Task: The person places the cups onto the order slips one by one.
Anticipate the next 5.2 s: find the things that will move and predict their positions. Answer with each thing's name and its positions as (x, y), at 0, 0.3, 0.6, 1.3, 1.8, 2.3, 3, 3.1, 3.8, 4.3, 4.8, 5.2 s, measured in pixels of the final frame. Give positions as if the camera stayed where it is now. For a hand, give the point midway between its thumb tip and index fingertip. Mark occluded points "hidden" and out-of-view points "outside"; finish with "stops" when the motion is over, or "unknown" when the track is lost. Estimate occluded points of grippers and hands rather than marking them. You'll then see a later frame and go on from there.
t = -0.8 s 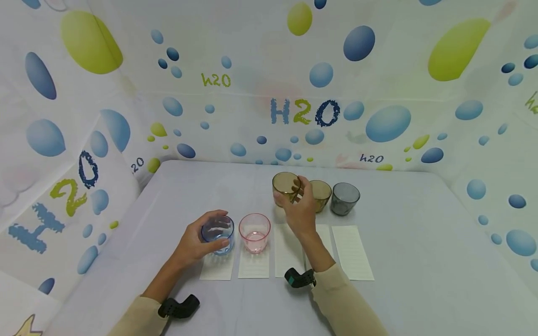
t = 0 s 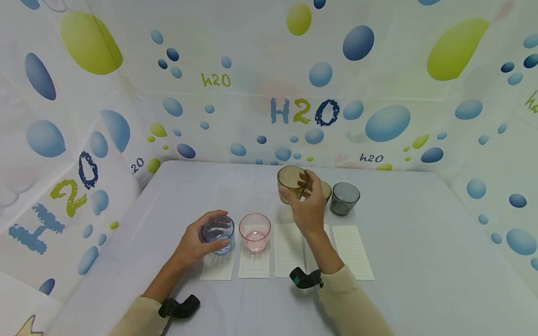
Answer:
amber glass cup: (292, 183) (294, 184) (295, 186) (298, 194) (294, 204) (286, 222) (288, 230) stops
right hand: (284, 178) (285, 179) (286, 181) (292, 189) (288, 201) (278, 218) (279, 227) (278, 228) (276, 233) (276, 234) (277, 233) (279, 230)

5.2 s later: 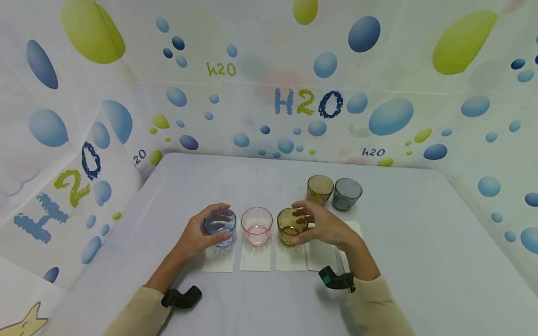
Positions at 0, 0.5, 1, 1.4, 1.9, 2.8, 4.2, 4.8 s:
right hand: (282, 223) (286, 220) (293, 217) (298, 215) (303, 207) (310, 193) (315, 189) (314, 187)

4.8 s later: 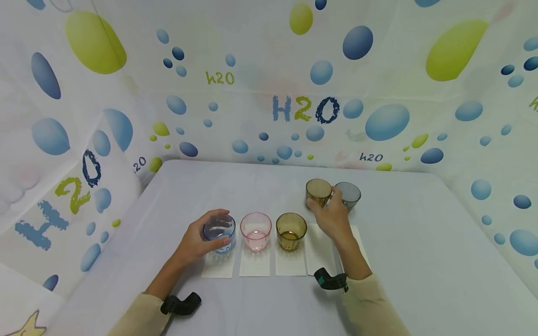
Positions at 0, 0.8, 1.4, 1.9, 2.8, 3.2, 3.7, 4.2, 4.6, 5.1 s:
right hand: (312, 192) (308, 188) (309, 187) (309, 184) (309, 181) (308, 182) (308, 182) (311, 182) (314, 184) (314, 189)

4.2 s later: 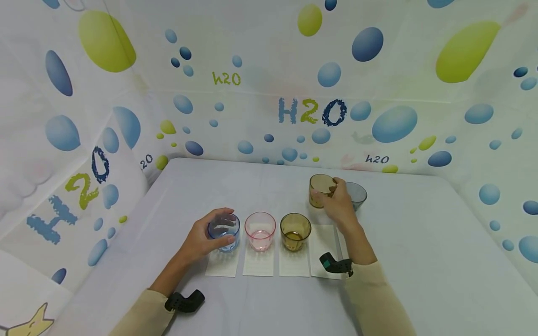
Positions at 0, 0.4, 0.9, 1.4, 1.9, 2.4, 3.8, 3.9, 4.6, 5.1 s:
amber glass cup: (322, 189) (324, 194) (324, 197) (328, 200) (333, 206) (331, 216) (328, 230) stops
right hand: (316, 184) (318, 187) (319, 192) (323, 194) (327, 202) (324, 214) (321, 227) (321, 227) (320, 229) (328, 211)

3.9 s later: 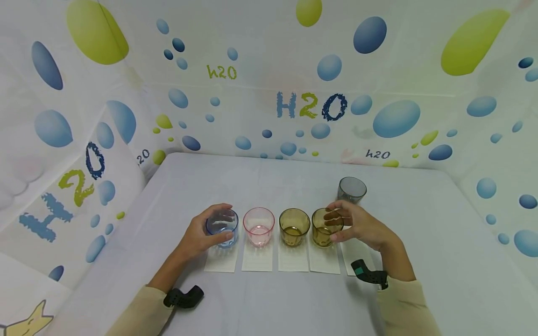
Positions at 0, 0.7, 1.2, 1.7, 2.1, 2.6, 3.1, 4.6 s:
right hand: (319, 224) (319, 225) (326, 207) (331, 201) (338, 197) (344, 191) (350, 189) (353, 187)

